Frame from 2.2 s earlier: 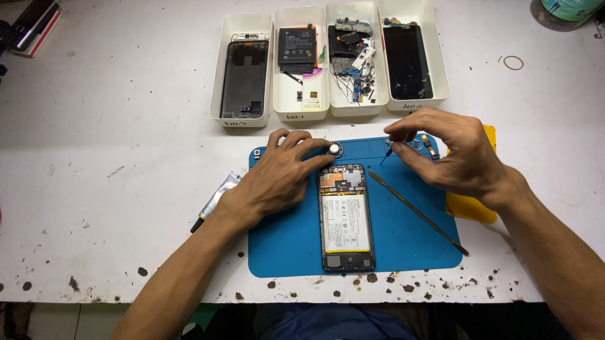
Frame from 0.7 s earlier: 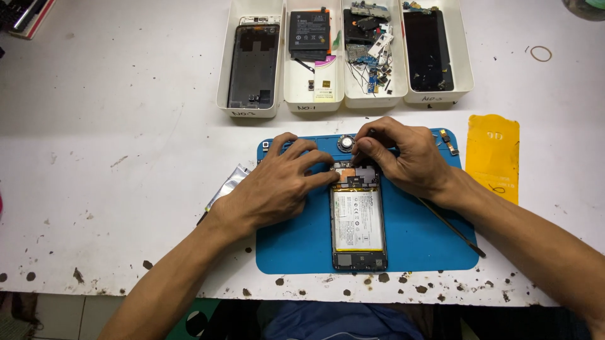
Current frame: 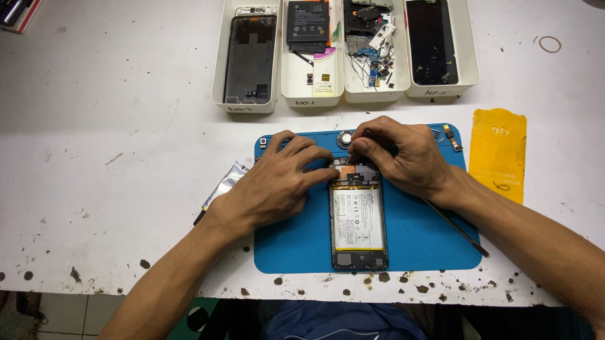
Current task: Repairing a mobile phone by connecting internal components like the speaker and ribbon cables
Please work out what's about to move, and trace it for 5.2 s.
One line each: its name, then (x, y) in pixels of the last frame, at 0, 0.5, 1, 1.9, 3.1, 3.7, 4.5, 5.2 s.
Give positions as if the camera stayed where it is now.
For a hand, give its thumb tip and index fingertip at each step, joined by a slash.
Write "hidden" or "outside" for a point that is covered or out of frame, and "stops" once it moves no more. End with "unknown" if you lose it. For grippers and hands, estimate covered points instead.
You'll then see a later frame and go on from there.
left hand: (307, 170)/(338, 174) (308, 170)/(338, 174) (297, 153)/(324, 147) (347, 156)/(357, 119) (325, 157)/(333, 159) (314, 161)/(331, 171) (273, 116)/(297, 122) (283, 189)/(295, 193)
right hand: (351, 138)/(349, 136) (353, 139)/(347, 136) (347, 147)/(336, 135) (347, 141)/(341, 138) (351, 143)/(351, 133) (351, 146)/(348, 136) (352, 143)/(349, 135) (350, 147)/(345, 139)

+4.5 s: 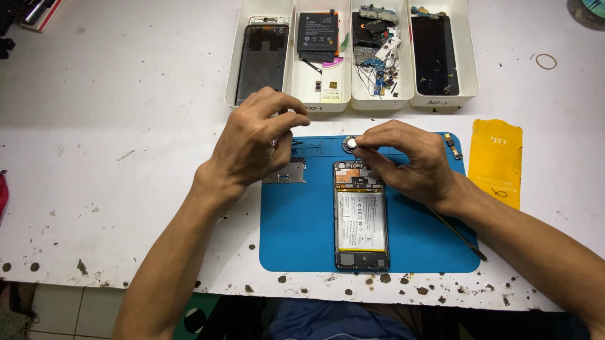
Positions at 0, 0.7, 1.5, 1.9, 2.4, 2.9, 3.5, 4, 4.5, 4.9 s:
left hand: (283, 119)/(307, 126) (291, 189)/(301, 194) (311, 173)/(340, 173) (307, 175)/(338, 179) (300, 165)/(326, 166) (302, 180)/(339, 181) (302, 181)/(342, 181) (303, 181)/(342, 182) (305, 182)/(342, 181) (309, 181)/(342, 182)

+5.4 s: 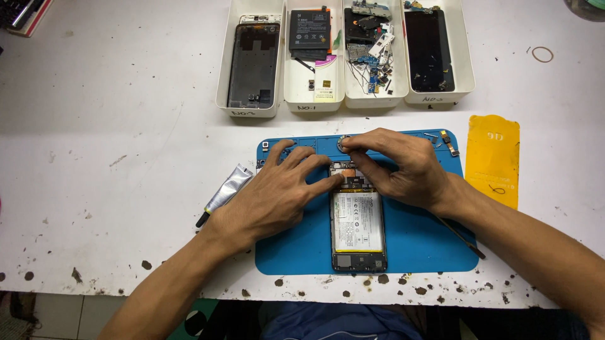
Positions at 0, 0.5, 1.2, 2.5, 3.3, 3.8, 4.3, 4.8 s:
left hand: (302, 184)/(337, 182) (292, 165)/(316, 158) (292, 161)/(311, 156) (290, 160)/(310, 156) (291, 161)/(311, 157) (295, 162)/(311, 156) stops
right hand: (352, 152)/(340, 143) (352, 147)/(344, 137) (351, 155)/(342, 146) (354, 148)/(346, 132) (349, 156)/(345, 145) stops

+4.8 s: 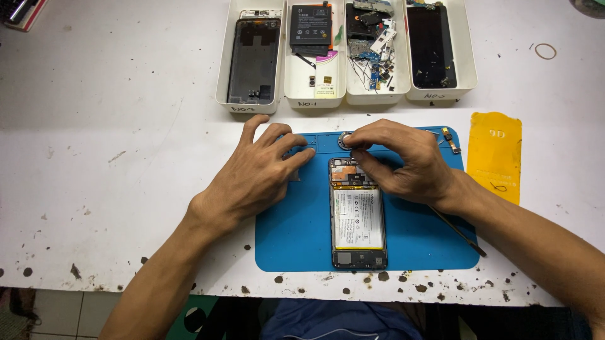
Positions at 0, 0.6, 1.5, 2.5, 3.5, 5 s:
small black-handled screwdriver: (355, 149) (355, 150) (354, 152) (357, 149) (355, 150) (371, 127)
left hand: (296, 160)/(312, 153) (298, 164)/(313, 154) (299, 164)/(314, 153) (299, 166)/(311, 153) (274, 146)/(296, 138) (307, 156)/(343, 152)
right hand: (351, 149)/(344, 141) (354, 150)/(346, 142) (354, 150)/(343, 141) (354, 150)/(346, 135) (353, 152)/(347, 140) (379, 126)/(387, 117)

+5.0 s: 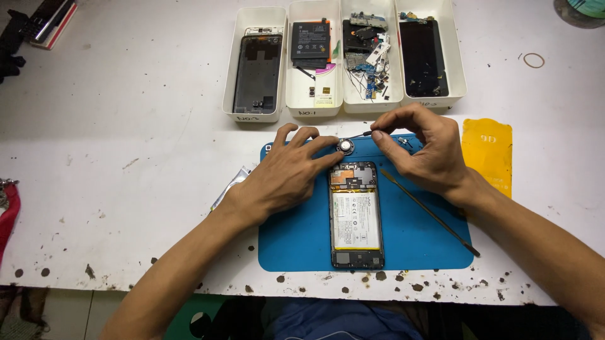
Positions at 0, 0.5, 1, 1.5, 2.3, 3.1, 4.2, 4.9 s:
small black-handled screwdriver: (367, 133) (376, 137) (376, 146) (375, 146) (359, 149) (370, 148) stops
right hand: (374, 132)/(381, 124) (391, 139)/(396, 132) (387, 151)/(381, 145) (388, 148)/(382, 144) (375, 153)/(363, 148) (384, 151)/(375, 150) (379, 150)/(367, 150) (382, 151)/(371, 147)

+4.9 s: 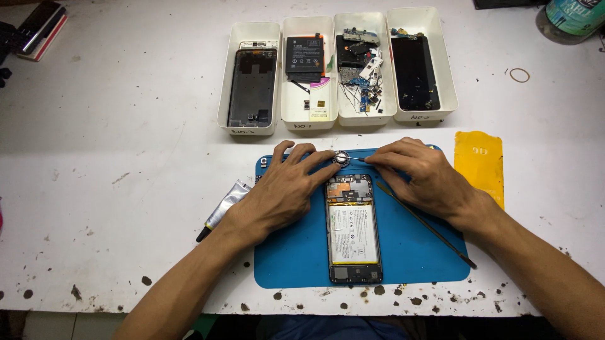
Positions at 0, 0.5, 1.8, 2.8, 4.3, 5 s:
small black-handled screwdriver: (362, 160) (376, 169) (357, 177) (355, 178) (327, 153) (344, 142)
left hand: (303, 174)/(340, 167) (301, 175)/(339, 167) (283, 158)/(313, 151) (285, 158)/(313, 152) (298, 162)/(302, 155) (298, 157)/(304, 156)
right hand: (378, 164)/(367, 161) (377, 170)/(373, 166) (363, 173)/(354, 170) (364, 175)/(355, 172) (330, 153)/(325, 148) (348, 141)/(341, 135)

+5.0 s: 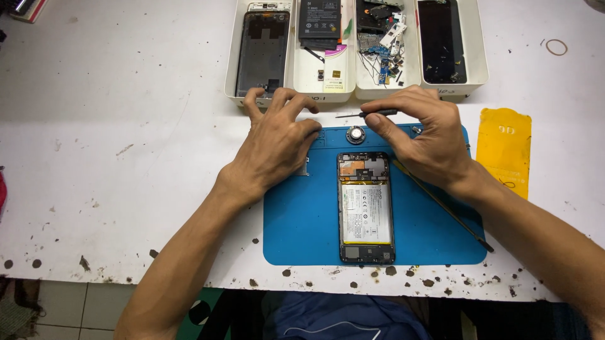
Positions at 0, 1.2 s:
small black-handled screwdriver: (365, 114) (386, 134)
left hand: (311, 131)/(318, 130) (323, 143)/(349, 147)
right hand: (370, 112)/(362, 106) (394, 133)/(388, 128)

